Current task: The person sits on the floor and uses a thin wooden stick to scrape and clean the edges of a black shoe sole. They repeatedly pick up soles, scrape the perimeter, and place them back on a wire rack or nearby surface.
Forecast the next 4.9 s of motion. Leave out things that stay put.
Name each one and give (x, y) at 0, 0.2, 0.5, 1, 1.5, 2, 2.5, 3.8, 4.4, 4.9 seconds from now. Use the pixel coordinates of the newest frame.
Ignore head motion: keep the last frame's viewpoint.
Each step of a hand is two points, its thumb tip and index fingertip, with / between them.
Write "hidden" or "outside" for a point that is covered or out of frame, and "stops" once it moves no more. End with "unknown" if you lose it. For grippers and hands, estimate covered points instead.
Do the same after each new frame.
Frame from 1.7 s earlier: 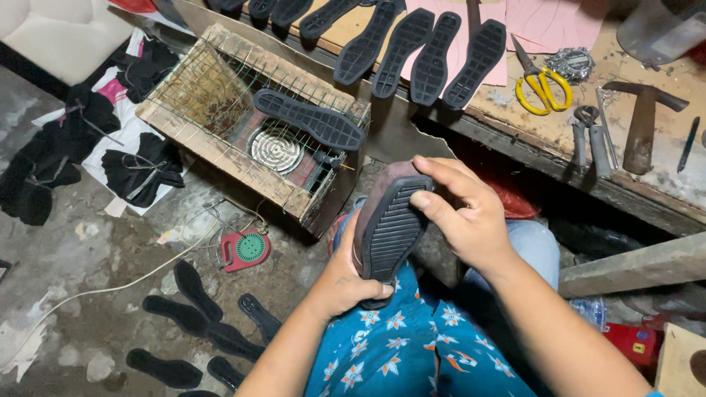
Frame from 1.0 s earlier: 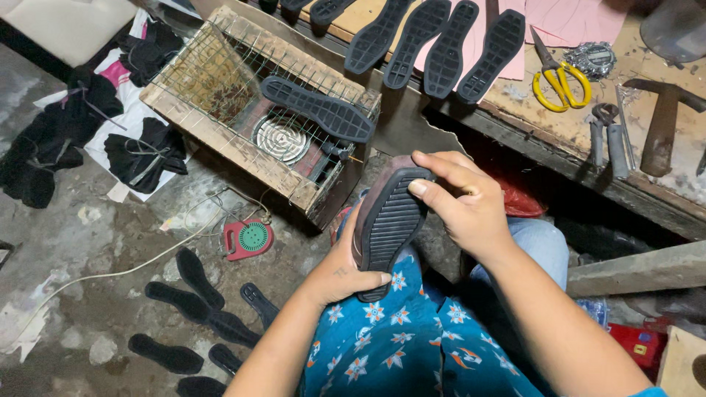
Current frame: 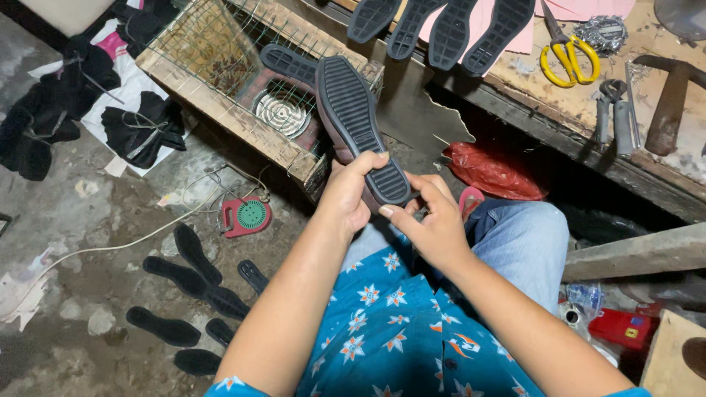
brown shoe with black ribbed sole: (359, 132) (359, 133) (345, 141) (342, 145) (361, 141) (347, 151) (351, 152) (346, 148) (351, 140) (353, 139)
thin wooden stick: hidden hidden hidden (410, 227) (417, 227) (412, 209) (406, 189) (403, 198) (422, 193) (423, 199)
left hand: (381, 157)/(371, 144) (382, 158)/(372, 145) (361, 169)/(369, 159) (357, 183)/(365, 171) (384, 178)/(371, 150) (364, 195)/(363, 158) (369, 198)/(370, 165) (363, 192)/(366, 162) (368, 168)/(370, 152) (370, 161)/(371, 149)
right hand: (388, 214)/(401, 176) (386, 215)/(399, 179) (388, 230)/(394, 195) (384, 235)/(385, 199) (395, 229)/(397, 198) (434, 196)/(418, 186) (407, 199)/(400, 183) (402, 204)/(396, 194) (419, 194)/(413, 192) (418, 202)/(412, 199)

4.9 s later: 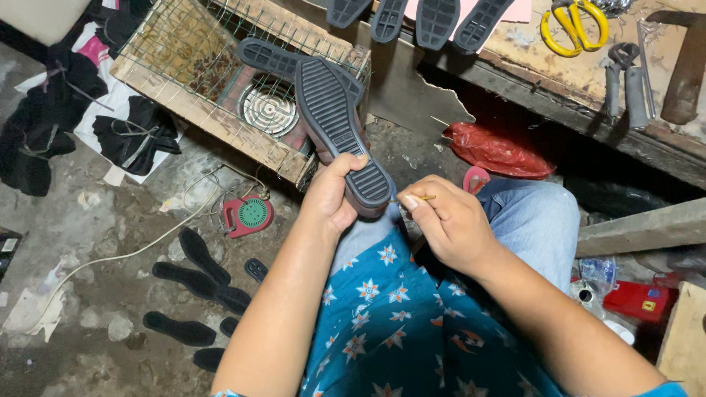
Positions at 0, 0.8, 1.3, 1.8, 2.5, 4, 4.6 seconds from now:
brown shoe with black ribbed sole: (341, 136) (342, 133) (345, 130) (345, 127) (343, 129) (358, 130) (361, 131)
thin wooden stick: (417, 198) (409, 206) (408, 205) (377, 191) (402, 204) (373, 183) (380, 184)
left hand: (361, 158)/(361, 144) (369, 159)/(355, 139) (377, 158)/(346, 138) (381, 160)/(340, 139) (378, 159)/(343, 139) (388, 177)/(341, 145) (389, 180)/(345, 143)
right hand: (412, 202)/(406, 199) (408, 208)/(402, 204) (405, 210)/(401, 203) (385, 205)/(381, 194) (405, 214)/(396, 201) (381, 201)/(373, 183) (379, 194)/(373, 180)

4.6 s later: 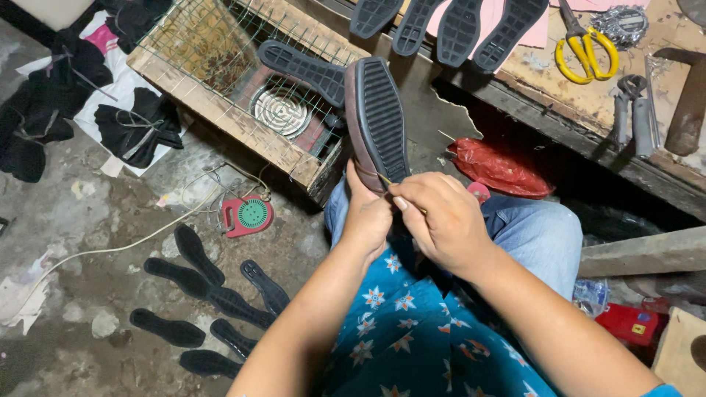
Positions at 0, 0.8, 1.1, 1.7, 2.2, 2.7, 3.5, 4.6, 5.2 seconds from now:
brown shoe with black ribbed sole: (378, 140) (361, 158) (362, 157) (363, 157) (371, 161) (389, 174) (381, 189) (406, 205) (407, 208)
thin wooden stick: (402, 193) (401, 182) (400, 185) (405, 194) (432, 178) hidden hidden (508, 198) (466, 202)
left hand: (404, 189)/(361, 150) (380, 207)/(378, 165) (382, 207)/(377, 161) (384, 207)/(377, 160) (390, 214)/(387, 163) (390, 232)/(377, 157) (397, 169)/(385, 124) (423, 194)/(419, 150) (427, 198)/(423, 153)
right hand: (399, 203)/(396, 188) (400, 202)/(402, 181) (400, 203)/(399, 183) (399, 206)/(400, 189) (416, 185)/(413, 153) (388, 217)/(393, 166) (381, 239)/(422, 159) (505, 211)/(500, 185) (463, 212)/(458, 192)

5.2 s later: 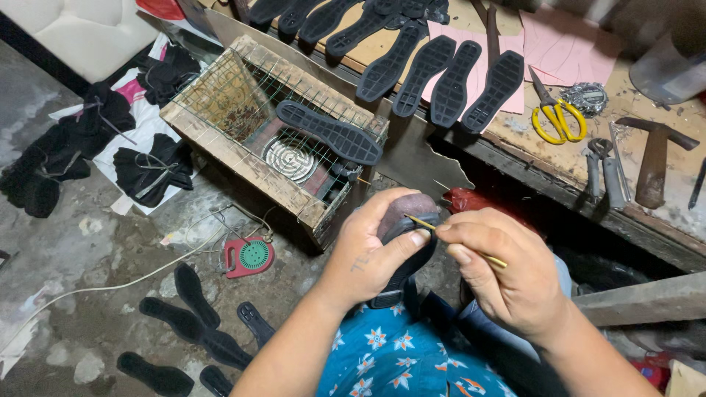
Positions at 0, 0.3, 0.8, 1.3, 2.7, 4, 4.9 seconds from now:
brown shoe with black ribbed sole: (406, 246) (401, 246) (397, 246) (392, 245) (340, 232) (356, 225) (443, 207)
thin wooden stick: (457, 240) (465, 240) (467, 239) (458, 239) (396, 254) (424, 262) (475, 230)
left hand: (424, 237)/(419, 199) (419, 238)/(414, 199) (412, 239)/(408, 199) (405, 238)/(402, 201) (326, 204)/(318, 175) (346, 186)/(341, 162) (462, 210)/(452, 173)
right hand: (454, 249)/(450, 232) (463, 246)/(460, 231) (463, 247)/(459, 230) (452, 251)/(450, 233) (391, 268)/(390, 246) (419, 274)/(417, 256) (466, 231)/(469, 223)

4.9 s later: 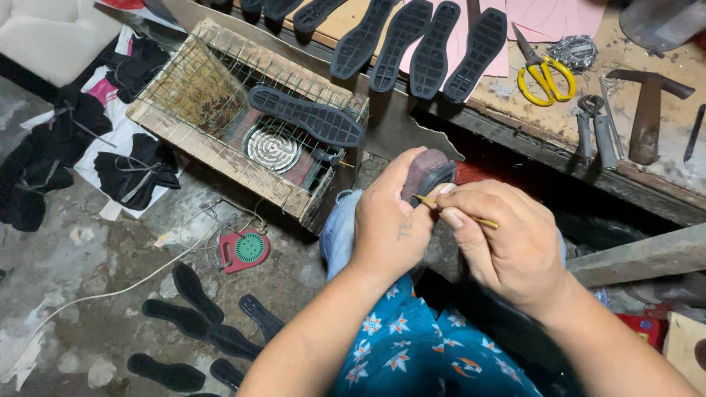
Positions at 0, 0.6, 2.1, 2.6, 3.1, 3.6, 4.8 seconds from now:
brown shoe with black ribbed sole: (424, 187) (419, 189) (444, 218) (451, 223) (456, 236) stops
thin wooden stick: (456, 211) (460, 202) (524, 202) (528, 218) (530, 232) hidden (460, 247)
left hand: (443, 189)/(430, 151) (440, 192)/(424, 154) (405, 244)/(392, 192) (408, 247)/(409, 208) (416, 250)/(415, 227) (451, 255)/(415, 211) (442, 255)/(419, 217)
right hand: (447, 212)/(448, 203) (453, 203)/(454, 193) (506, 202)/(501, 205) (510, 215)/(511, 208) (510, 235)/(519, 212) (509, 245)/(519, 220) (456, 252)/(453, 243)

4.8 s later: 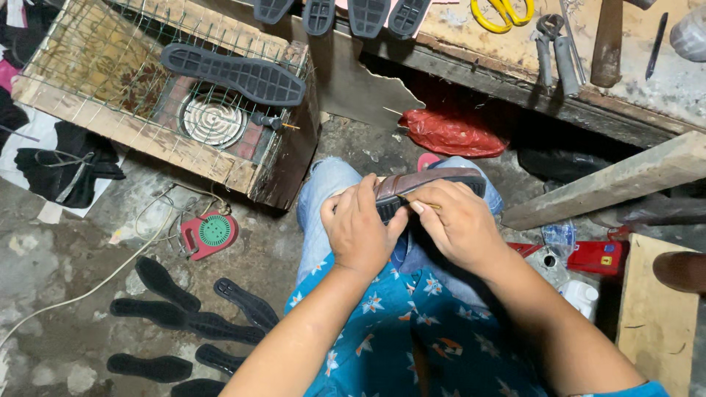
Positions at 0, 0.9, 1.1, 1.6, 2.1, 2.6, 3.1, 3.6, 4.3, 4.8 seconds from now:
brown shoe with black ribbed sole: (413, 191) (410, 194) (417, 194) (411, 205) stops
thin wooden stick: (420, 202) (458, 190) (468, 189) (490, 186) (518, 187) (516, 195) (491, 195) (464, 198) (495, 197) (506, 202)
left hand: (405, 213)/(374, 176) (413, 211)/(375, 175) (412, 211)/(375, 176) (432, 213)/(413, 171) (455, 199)/(426, 175) (457, 203)/(426, 174) (460, 204)/(425, 177) (450, 203)/(426, 176) (459, 204)/(424, 178) (462, 201)/(426, 179)
right hand: (417, 208)/(412, 199) (457, 195)/(454, 187) (502, 182)/(492, 178) (462, 201)/(472, 168) (494, 187)/(497, 170) (485, 194)/(492, 185) (494, 199)/(485, 188) (466, 204)/(459, 195) (495, 202)/(488, 192) (508, 205)/(502, 194)

